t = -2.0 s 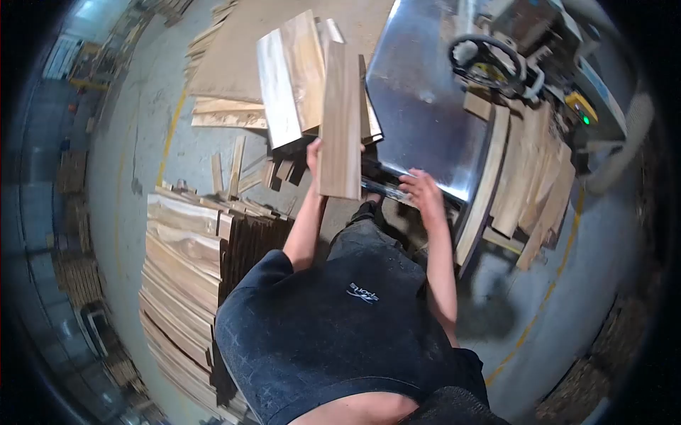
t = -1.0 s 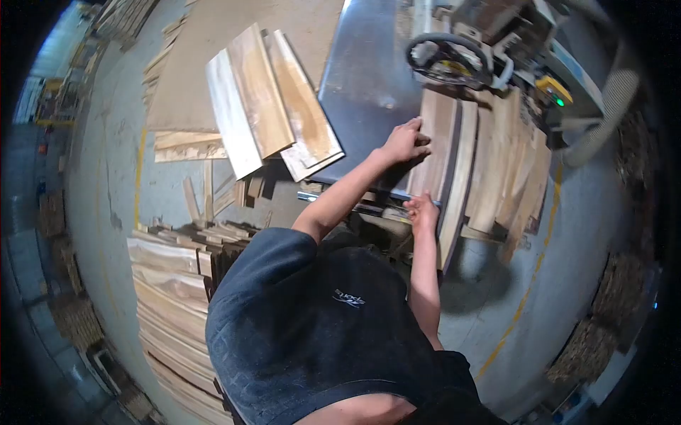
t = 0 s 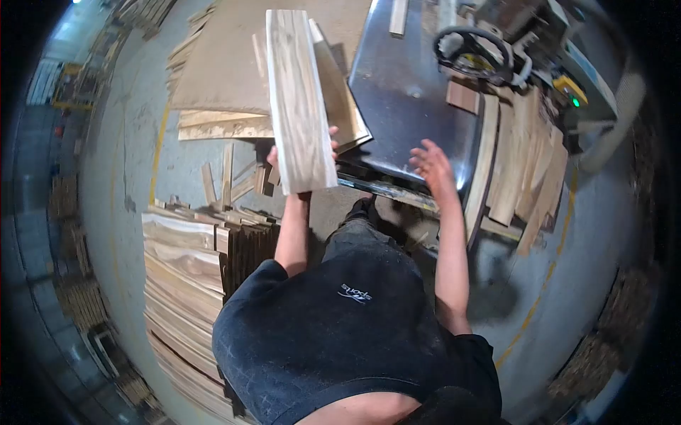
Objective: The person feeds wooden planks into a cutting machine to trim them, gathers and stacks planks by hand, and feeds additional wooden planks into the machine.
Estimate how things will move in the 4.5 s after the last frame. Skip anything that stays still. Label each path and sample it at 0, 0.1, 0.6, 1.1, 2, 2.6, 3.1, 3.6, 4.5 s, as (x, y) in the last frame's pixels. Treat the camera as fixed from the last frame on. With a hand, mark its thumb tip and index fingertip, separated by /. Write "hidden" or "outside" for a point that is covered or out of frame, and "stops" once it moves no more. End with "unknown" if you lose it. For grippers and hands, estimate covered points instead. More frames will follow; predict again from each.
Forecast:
whitish wooden plank: (300, 101) (339, 114) (444, 164) (459, 128) (463, 94) hidden hidden hidden hidden
narrow pale wooden strip: (399, 16) (399, 16) (399, 16) (399, 16) (406, 57) (411, 68) (413, 76) stops
long yellowish wooden strip: (483, 168) (483, 168) (483, 168) (483, 168) (483, 168) (483, 168) (484, 156) (474, 131) (410, 138)
left hand: (269, 148)/(316, 119) (305, 154)/(355, 141) (427, 210)/(426, 185) (443, 127)/(445, 119) (408, 118)/(391, 92) (411, 128)/(402, 109) (403, 141)/(397, 124) (405, 139)/(398, 135) (405, 140)/(401, 129)
right hand: (433, 147)/(422, 142) (421, 173)/(403, 168) (421, 229)/(417, 224) (451, 177)/(433, 184) (459, 150)/(453, 147) (455, 159)/(450, 154) (471, 180)/(489, 179) (474, 180)/(481, 173) (380, 201)/(406, 175)

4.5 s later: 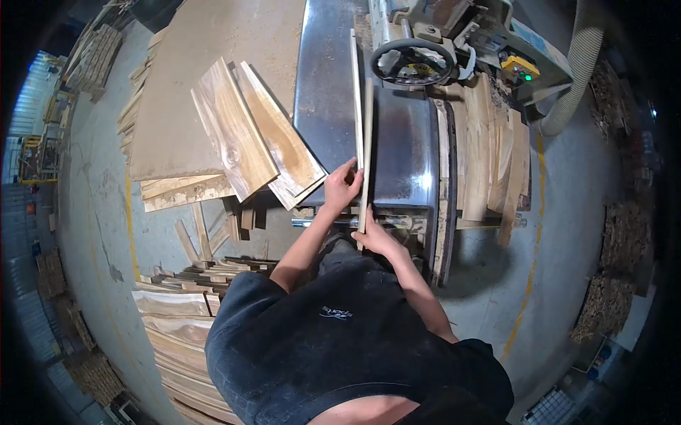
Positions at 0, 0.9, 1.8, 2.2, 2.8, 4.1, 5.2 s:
narrow pale wooden strip: (356, 103) (351, 103) (352, 102) (352, 102) (353, 101) (348, 106) (398, 165)
long yellowish wooden strip: (367, 165) (359, 111) (359, 106) (359, 106) (359, 107) (382, 137) (443, 176)
left hand: (362, 171)/(356, 160) (363, 172)/(358, 160) (362, 173)/(358, 160) (358, 165)/(353, 156) (357, 92)/(350, 95) (338, 95)/(339, 96) (409, 179)/(392, 160)
right hand: (352, 235)/(371, 203) (365, 165)/(365, 150) (365, 160)/(367, 159) (366, 160)/(368, 162) (365, 161)/(369, 164) (393, 187)/(390, 194) (442, 249)/(447, 246)

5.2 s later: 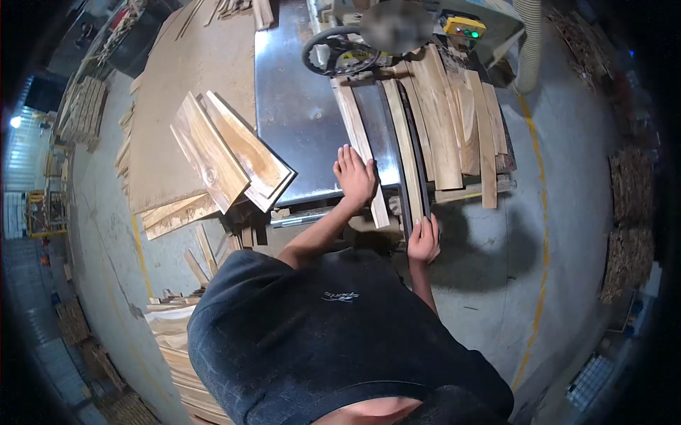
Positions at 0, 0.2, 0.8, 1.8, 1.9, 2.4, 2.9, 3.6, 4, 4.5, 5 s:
reddish-brown wooden plank: (265, 13) (265, 13) (265, 13) (386, 163) (389, 159) (380, 124) (370, 103) (367, 81) hidden hidden hidden
whitish wooden plank: hidden (278, 103) (278, 103) (278, 103) (278, 103) (278, 103) (278, 103) (303, 109) (381, 158) (376, 130) (370, 105)
narrow pale wooden strip: (362, 152) (380, 140) (377, 112) hidden hidden hidden hidden hidden hidden hidden hidden
left hand: (370, 161)/(350, 147) (385, 139)/(371, 128) (365, 88)/(362, 86) (388, 247)/(384, 195) (397, 234)/(391, 183) (389, 182)/(382, 131) (386, 141)/(372, 96) (332, 158)/(319, 144) (391, 241)/(392, 199) unknown

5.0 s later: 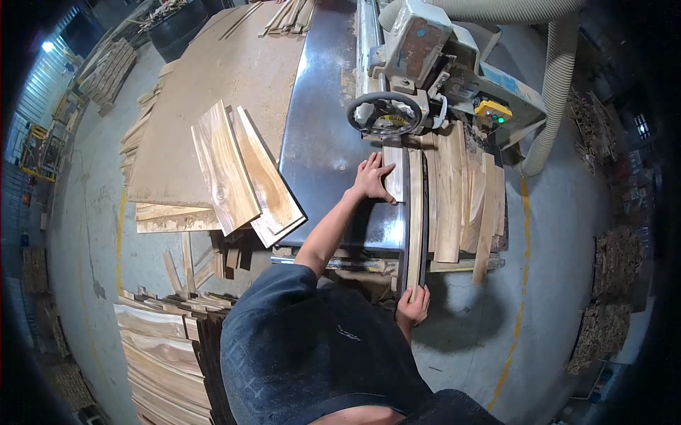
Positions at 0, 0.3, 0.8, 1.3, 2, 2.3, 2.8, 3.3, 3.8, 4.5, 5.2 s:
wide tan plank with round knot: (226, 167) (226, 167) (226, 167) (226, 167) (220, 161) (216, 180) (296, 214) (378, 217) (380, 179) (373, 144) hidden
orange plank with white edges: (267, 172) (267, 172) (267, 172) (267, 172) (267, 172) (267, 172) (267, 172) (267, 172) (267, 172) (274, 171) (316, 176)
left hand: (392, 204)/(393, 165) (390, 195)/(375, 166) (369, 198)/(366, 195) (375, 204)/(368, 202) (251, 184)/(226, 185) (229, 203)/(204, 212) (298, 260)/(278, 249) (378, 252)/(368, 226) (377, 179)/(367, 162) (272, 205)/(262, 193) (375, 233)/(364, 200)
right hand: (411, 289)/(418, 287) (411, 289)/(419, 286) (409, 290)/(419, 287) (413, 291)/(421, 289) (411, 288)/(419, 285) (411, 289)/(419, 286) (413, 290)/(420, 288) (359, 293)/(374, 272) (361, 227)/(379, 211) (367, 178)/(375, 173) (363, 263)/(365, 252)

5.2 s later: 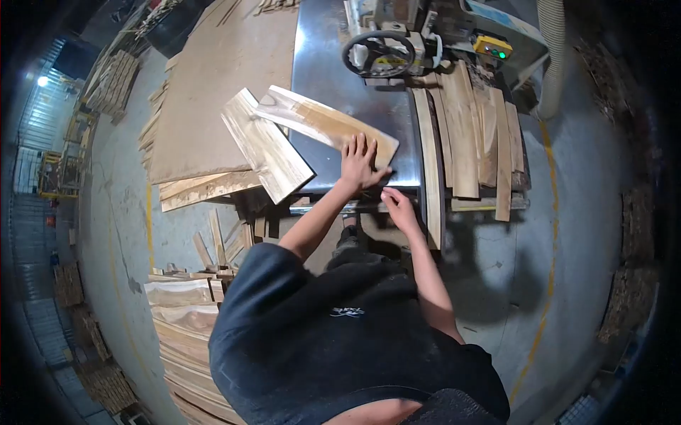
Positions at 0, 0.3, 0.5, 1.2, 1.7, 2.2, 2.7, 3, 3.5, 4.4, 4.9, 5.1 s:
orange plank with white edges: (326, 125) (355, 171) (368, 162) (392, 142) (392, 191) (384, 194) (394, 147) (399, 134) (393, 109) hidden hidden hidden
pale wide plank with dark knot: (266, 147) (266, 147) (266, 147) (266, 147) (266, 147) (266, 147) (266, 147) (266, 147) (266, 147) (315, 161) (372, 165) (387, 154)
left hand: (389, 170)/(374, 140) (381, 207)/(366, 185) (389, 196)/(374, 171) (408, 165)/(396, 141) (388, 187)/(388, 188) (383, 193)/(395, 199) (396, 157)/(388, 139) (392, 122)/(383, 106) (324, 111)/(299, 98) (291, 185)/(325, 167) (393, 197)/(364, 176) (407, 183)/(387, 164)
right hand: (379, 200)/(381, 191) (390, 232)/(395, 220) (394, 231)/(400, 219) (404, 204)/(394, 211) (396, 270)/(406, 274) (398, 277)/(407, 273) (406, 214)/(395, 222) (404, 178)/(390, 188) (402, 134)/(390, 145) (352, 227)/(348, 208) (387, 243)/(380, 243) (402, 222)/(391, 227)

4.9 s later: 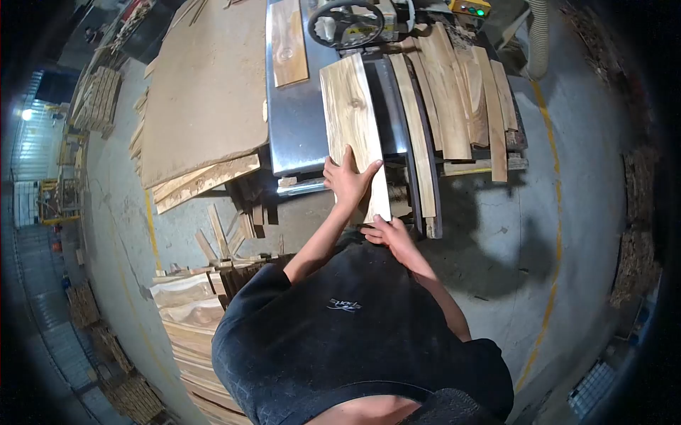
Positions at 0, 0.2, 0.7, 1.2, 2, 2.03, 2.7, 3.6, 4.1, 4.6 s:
wide tan plank with round knot: (288, 42) (288, 42) (288, 42) (288, 42) (282, 37) (282, 37) (333, 124) (369, 86) (365, 69) (359, 57)
orange plank with white edges: hidden hidden hidden hidden hidden hidden hidden hidden outside (281, 48)
pale wide plank with dark knot: (354, 136) (370, 123) (371, 101) (370, 100) (367, 80) (368, 79) hidden hidden hidden hidden
left hand: (379, 166)/(346, 149) (393, 150)/(369, 133) (387, 107)/(363, 94) (384, 106)/(364, 97) (304, 71)/(284, 63) (304, 72)/(284, 64) (356, 211)/(347, 160) (377, 145)/(375, 103) (326, 63)/(316, 48) (285, 72)/(293, 66)
right hand: (377, 215)/(370, 215) (392, 192)/(382, 197) (392, 152)/(380, 167) (391, 152)/(377, 170) (381, 99)/(372, 114) (381, 97)/(372, 112) (362, 180)/(356, 180) (387, 124)/(386, 144) (382, 90)/(380, 108) (348, 82)/(346, 91)

